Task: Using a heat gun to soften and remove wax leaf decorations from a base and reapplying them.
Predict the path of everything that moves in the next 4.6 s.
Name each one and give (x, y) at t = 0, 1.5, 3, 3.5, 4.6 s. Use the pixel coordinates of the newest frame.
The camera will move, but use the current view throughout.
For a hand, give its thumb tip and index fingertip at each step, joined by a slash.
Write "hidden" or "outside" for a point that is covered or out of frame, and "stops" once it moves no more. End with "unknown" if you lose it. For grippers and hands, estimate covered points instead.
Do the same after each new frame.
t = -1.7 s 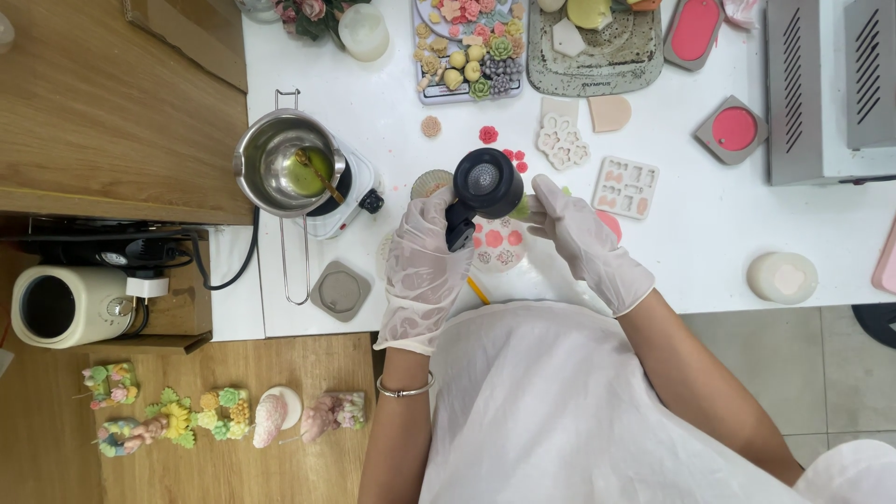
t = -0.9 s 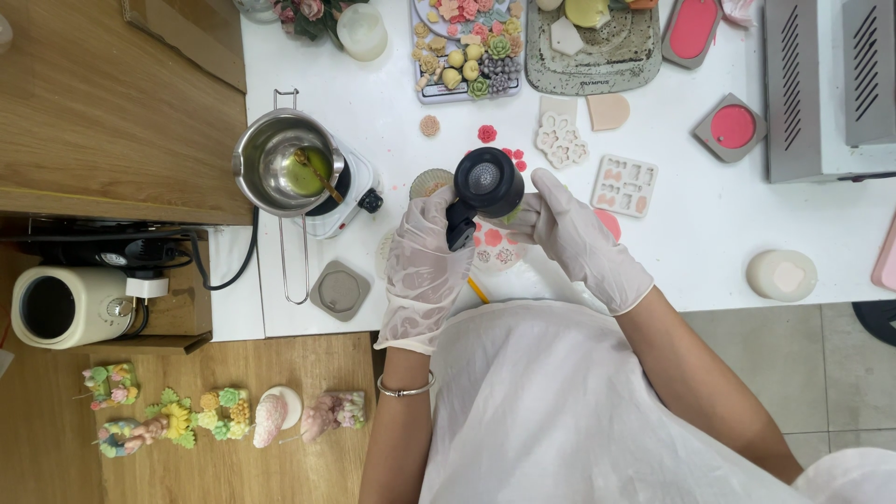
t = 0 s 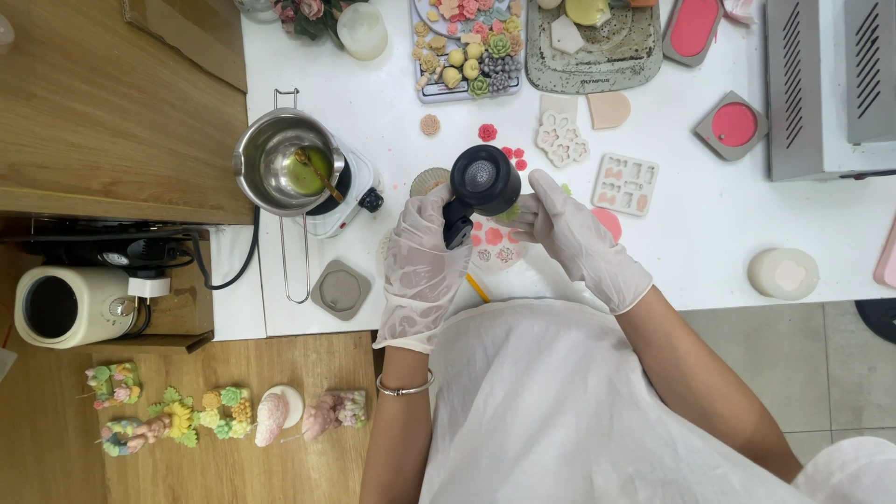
black handheld heat gun: (482, 185) (483, 186) (552, 179) stops
green wax leaf: (510, 211) (515, 208) (582, 179) stops
left hand: (465, 230)/(451, 184) (467, 230)/(453, 184) (541, 216)/(529, 182) stops
right hand: (537, 176)/(495, 201) (559, 154)/(492, 194) (613, 153)/(599, 193) (601, 151)/(596, 189) (589, 169)/(601, 203)

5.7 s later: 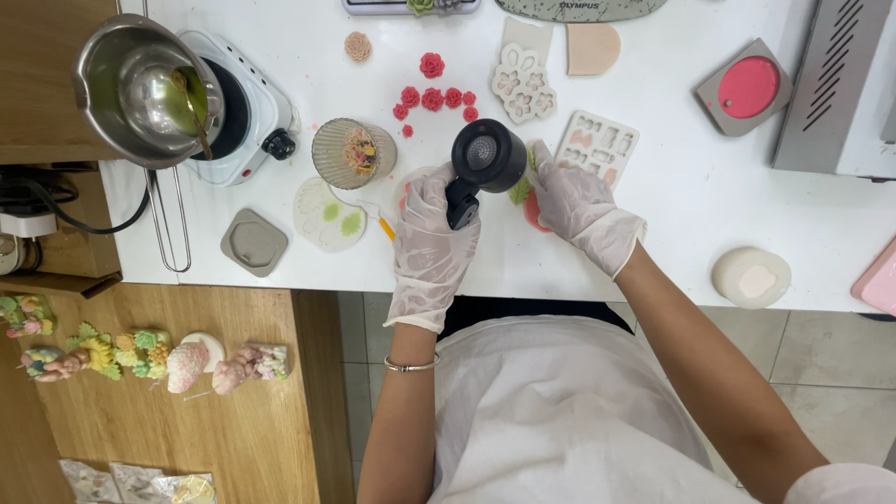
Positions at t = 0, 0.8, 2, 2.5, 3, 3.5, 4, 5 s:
black handheld heat gun: (484, 162) (516, 165) (443, 263) (495, 255) (499, 246) (385, 389) stops
white silicone leaf mold: (330, 213) (330, 213) (330, 213) (330, 213) (336, 228) (283, 258) (293, 287) (341, 307)
green wax leaf: (330, 211) (330, 211) (330, 211) (330, 211) (335, 227) (275, 252) (300, 302) (345, 312)
green wax leaf: (351, 223) (351, 223) (351, 223) (351, 223) (356, 234) (314, 252) (350, 319) hidden
left hand: (471, 207)/(455, 167) (493, 204)/(483, 166) (415, 302)/(427, 278) (358, 227)/(293, 171) (355, 235)/(320, 202) (315, 263)/(302, 226) (359, 297)/(354, 217) (365, 314)/(368, 243)
right hand: (543, 200)/(538, 144) (694, 117)/(670, 117) (466, 310)/(464, 271) (509, 277)/(541, 259) (509, 266)/(538, 240) (544, 284)/(564, 253) (351, 315)/(338, 237) (391, 297)/(395, 239)

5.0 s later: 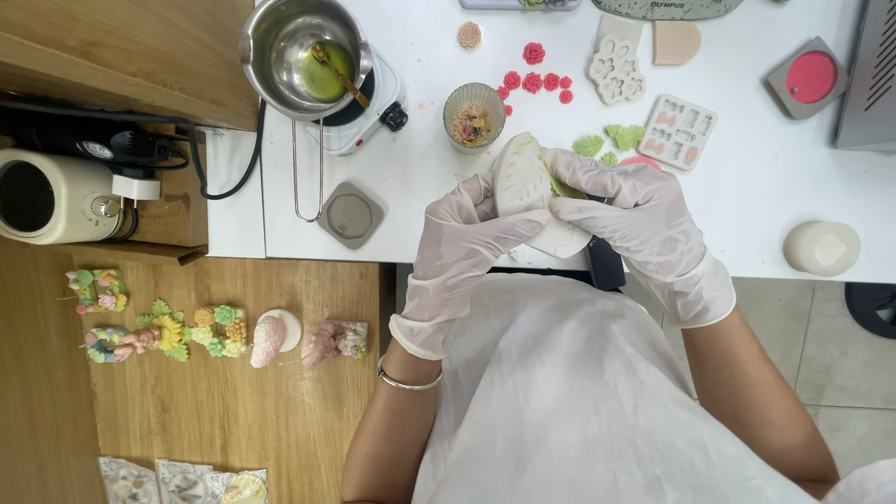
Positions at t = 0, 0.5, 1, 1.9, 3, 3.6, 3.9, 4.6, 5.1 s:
white silicone leaf mold: (539, 196) (542, 198) (539, 201) (520, 204) (440, 191) stops
green wax leaf: (563, 186) (560, 186) (559, 187) (599, 164) (610, 181) (609, 182) (610, 186) (595, 182) (575, 189)
green wax leaf: hidden hidden hidden (557, 211) (461, 201) stops
left hand: (537, 219)/(525, 167) (541, 217)/(529, 163) (539, 217)/(530, 170) (506, 221)/(498, 185) (604, 205)/(609, 144) (601, 204)/(614, 166) (599, 206)/(613, 167) (561, 203)/(553, 153) (576, 209)/(582, 167)
right hand: (558, 206)/(553, 161) (573, 192)/(558, 182) (574, 189)/(562, 193) (626, 149)/(593, 144) (640, 177)/(592, 173) (636, 179)/(582, 175) (633, 178)/(582, 178) (620, 176)/(579, 183) (599, 189)/(563, 185)

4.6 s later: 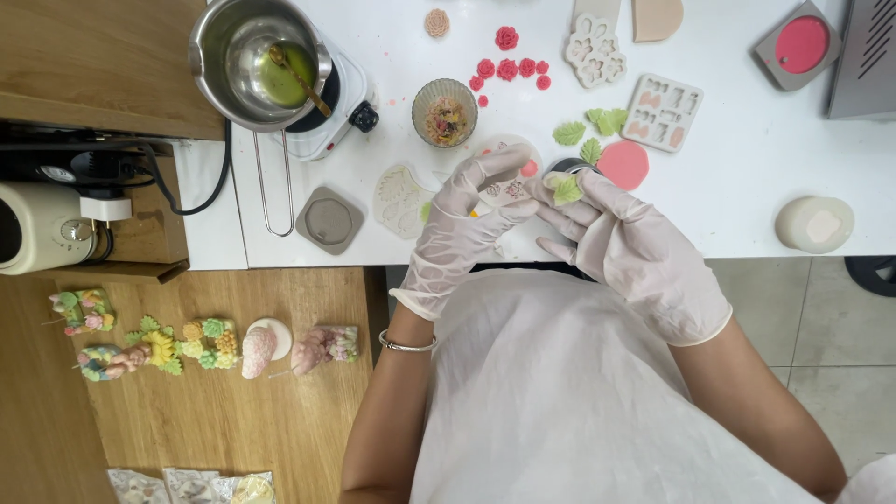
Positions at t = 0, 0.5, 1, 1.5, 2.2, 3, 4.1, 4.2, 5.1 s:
white silicone leaf mold: (405, 200) (405, 200) (405, 200) (401, 206) (411, 225) (436, 206) (454, 204) (455, 205) (470, 199)
green wax leaf: (564, 188) (543, 197) (566, 142) (525, 121) stops
green wax leaf: (426, 211) (426, 211) (426, 213) (426, 214) (433, 222) (484, 202) (509, 211) (511, 212) (521, 204)
left hand: (533, 208)/(523, 156) (550, 211)/(555, 167) (485, 216)/(470, 173) (412, 220)/(362, 178) (424, 233)/(394, 210) (482, 237)/(447, 174) (498, 242)/(461, 176) (499, 245)/(464, 179) (512, 239)/(485, 173)
right hand: (593, 176)/(553, 184) (570, 192)/(535, 189) (591, 129)/(573, 138) (518, 116)/(521, 115) (535, 121)/(533, 103) (483, 248)/(489, 168) (512, 232)/(509, 178) (514, 231)/(509, 179) (536, 214)/(525, 182)

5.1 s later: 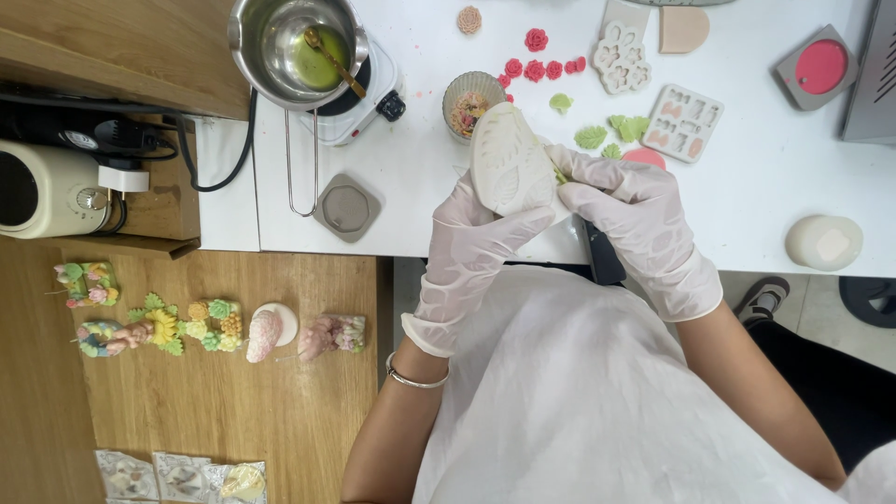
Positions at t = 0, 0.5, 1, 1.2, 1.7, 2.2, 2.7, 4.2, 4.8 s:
white silicone leaf mold: (514, 165) (519, 166) (519, 165) (519, 167) (517, 167) (516, 172) (515, 175) (420, 191) (446, 179)
green wax leaf: (560, 176) (558, 177) (560, 182) (557, 184) (558, 185) (555, 188) (554, 190) (630, 163) (633, 199)
left hand: (545, 215)/(521, 150) (550, 209)/(531, 154) (549, 206)/(533, 155) (550, 207)/(535, 154) (552, 209)/(536, 153) (547, 213)/(527, 159) (545, 215)/(525, 171) (422, 210)/(392, 181) (629, 230)/(626, 173)
right hand: (568, 193)/(559, 161) (573, 182)/(557, 171) (575, 177)/(563, 182) (572, 177)/(565, 185) (568, 175)/(556, 174) (575, 178)/(564, 181) (576, 179)/(565, 184) (664, 149)/(610, 157) (660, 176)/(631, 185)

